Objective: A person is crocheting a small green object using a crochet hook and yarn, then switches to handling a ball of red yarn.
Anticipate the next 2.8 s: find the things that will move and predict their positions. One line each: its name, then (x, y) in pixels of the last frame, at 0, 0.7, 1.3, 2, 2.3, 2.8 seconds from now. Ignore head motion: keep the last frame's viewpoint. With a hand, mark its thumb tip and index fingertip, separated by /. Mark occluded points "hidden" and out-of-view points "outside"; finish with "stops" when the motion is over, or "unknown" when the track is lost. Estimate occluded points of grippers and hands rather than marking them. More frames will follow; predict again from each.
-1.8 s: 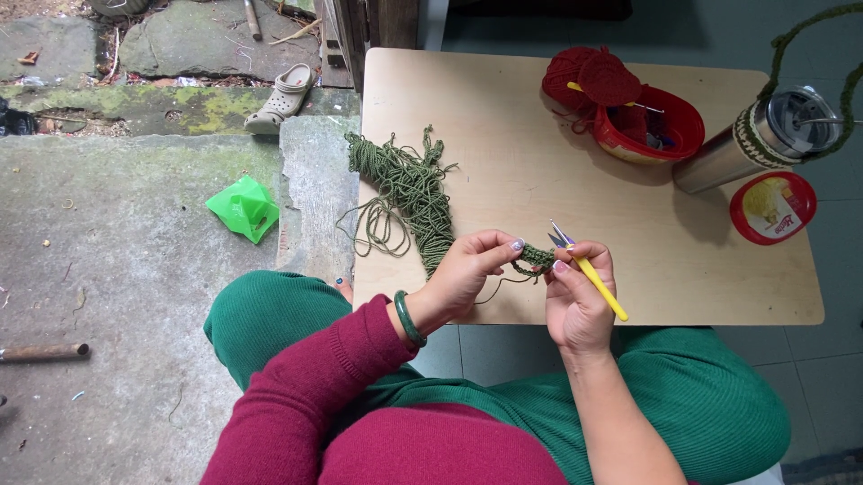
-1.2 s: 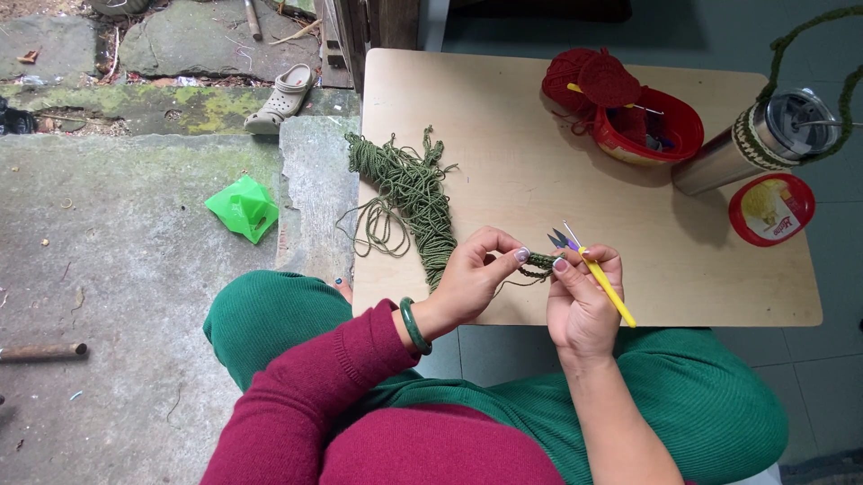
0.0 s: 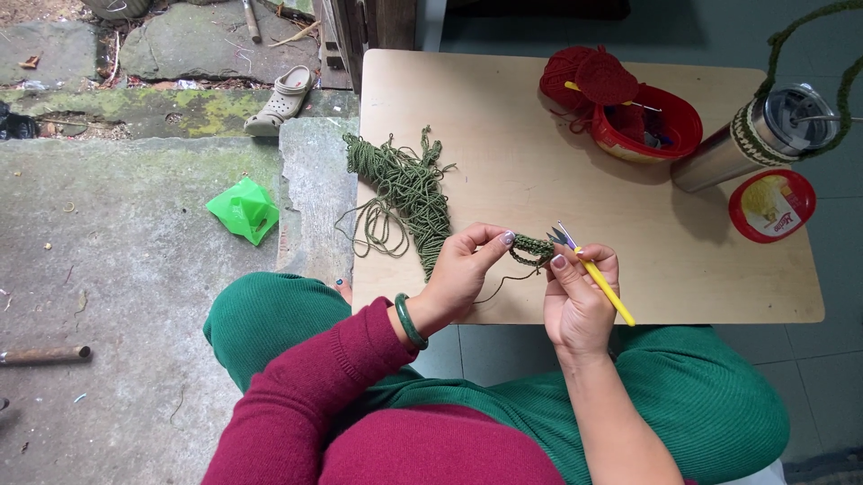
small green crocheted piece: (531, 248) (528, 246) (524, 241) (487, 187) (507, 213) (498, 244)
yellow crochet hook: (600, 279) (598, 277) (597, 277) (589, 276) (612, 271) (842, 314)
left hand: (512, 235)/(516, 233) (509, 237)/(517, 232) (504, 233)/(510, 227) (465, 185)/(470, 181) (491, 207)/(494, 205) (535, 187)/(530, 176)
right hand: (563, 259)/(586, 256) (561, 259)/(585, 255) (561, 257)/(585, 254) (570, 248)/(570, 246) (631, 251)/(596, 238) (840, 270)/(770, 250)

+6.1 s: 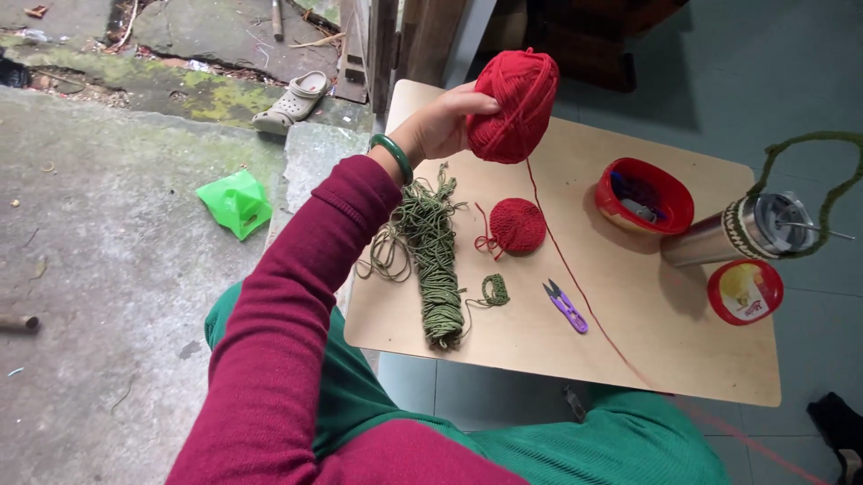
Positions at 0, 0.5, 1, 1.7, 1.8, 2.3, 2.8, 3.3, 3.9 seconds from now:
yellow crochet hook: hidden hidden hidden (647, 263) (645, 264) (564, 283) (763, 286) (643, 291) (747, 293)
ball of red yarn: (512, 106) (516, 119) (524, 133) (528, 176) (529, 179) (558, 198) (539, 216) (556, 246) (547, 230)
left hand: (499, 109)/(511, 96) (496, 140)/(521, 81) (511, 139)/(540, 112) (513, 199)/(530, 148) (513, 200)/(533, 152) (543, 224)/(565, 168) (511, 218)/(559, 186) (522, 247)/(576, 220) (519, 232)/(566, 206)

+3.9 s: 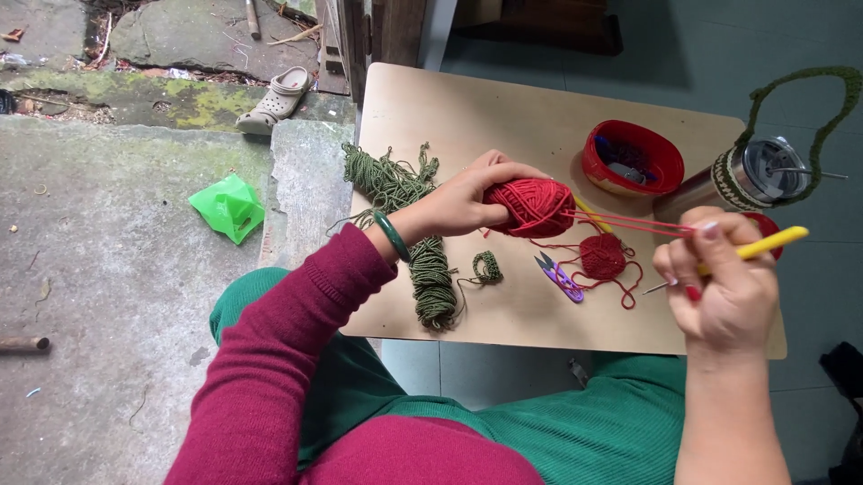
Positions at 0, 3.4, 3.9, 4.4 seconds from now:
yellow crochet hook: (739, 253) hidden hidden (807, 389)
ball of red yarn: (530, 207) (372, 88) (503, 82) (553, 170)
left hand: (502, 213)/(548, 181) (365, 86)/(353, 85) (508, 72)/(500, 71) (549, 189)/(524, 179)

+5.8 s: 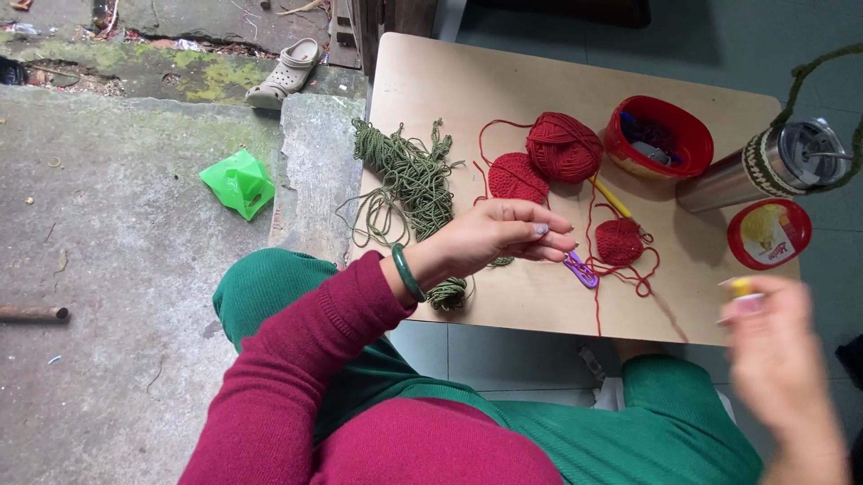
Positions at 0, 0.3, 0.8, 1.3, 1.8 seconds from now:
yellow crochet hook: (742, 287) (672, 316) (599, 281) (641, 320) (647, 314)
left hand: (543, 230)/(568, 225) (539, 250)/(568, 229) (505, 257)/(513, 239) (491, 272)/(503, 243) (527, 238)/(522, 243)
right hand: (748, 298)/(738, 287) (705, 278)/(646, 325) (566, 263)/(555, 260) (656, 285)/(598, 280) (665, 291)/(611, 286)

